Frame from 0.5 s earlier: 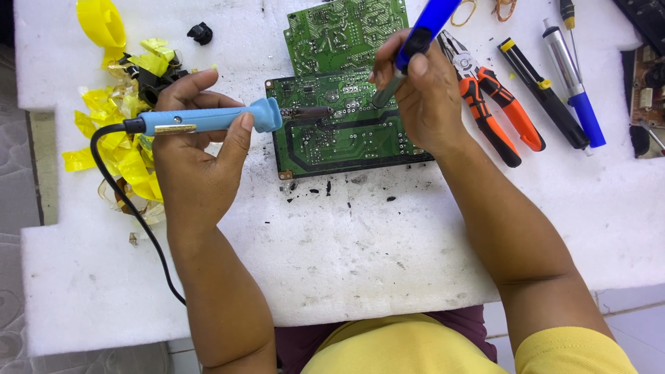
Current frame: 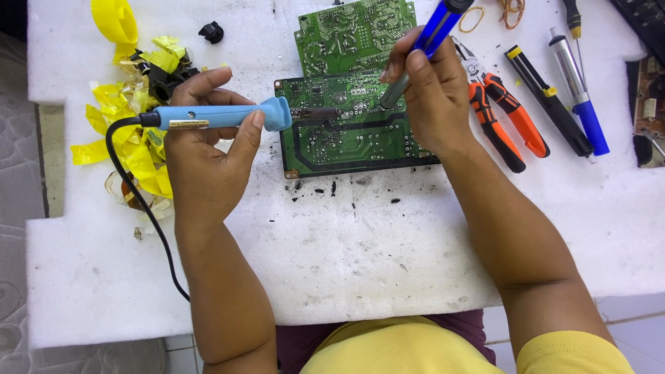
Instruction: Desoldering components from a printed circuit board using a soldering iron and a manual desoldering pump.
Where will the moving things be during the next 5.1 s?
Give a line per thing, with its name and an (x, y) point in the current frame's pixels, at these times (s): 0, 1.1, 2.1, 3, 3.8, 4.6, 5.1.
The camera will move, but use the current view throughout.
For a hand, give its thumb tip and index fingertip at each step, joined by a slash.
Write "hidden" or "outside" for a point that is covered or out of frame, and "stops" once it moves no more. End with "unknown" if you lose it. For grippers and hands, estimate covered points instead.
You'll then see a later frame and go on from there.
blue and silver desoldering pump with black button: (424, 47) (451, 54) (425, 42) (515, 42) (433, 55) (415, 53) (498, 27)
right hand: (410, 56)/(398, 48) (457, 45)/(429, 63) (408, 46)/(397, 30) (608, 47)/(485, 54) (439, 50)/(406, 64) (399, 64)/(381, 53) (593, 12)/(492, 28)

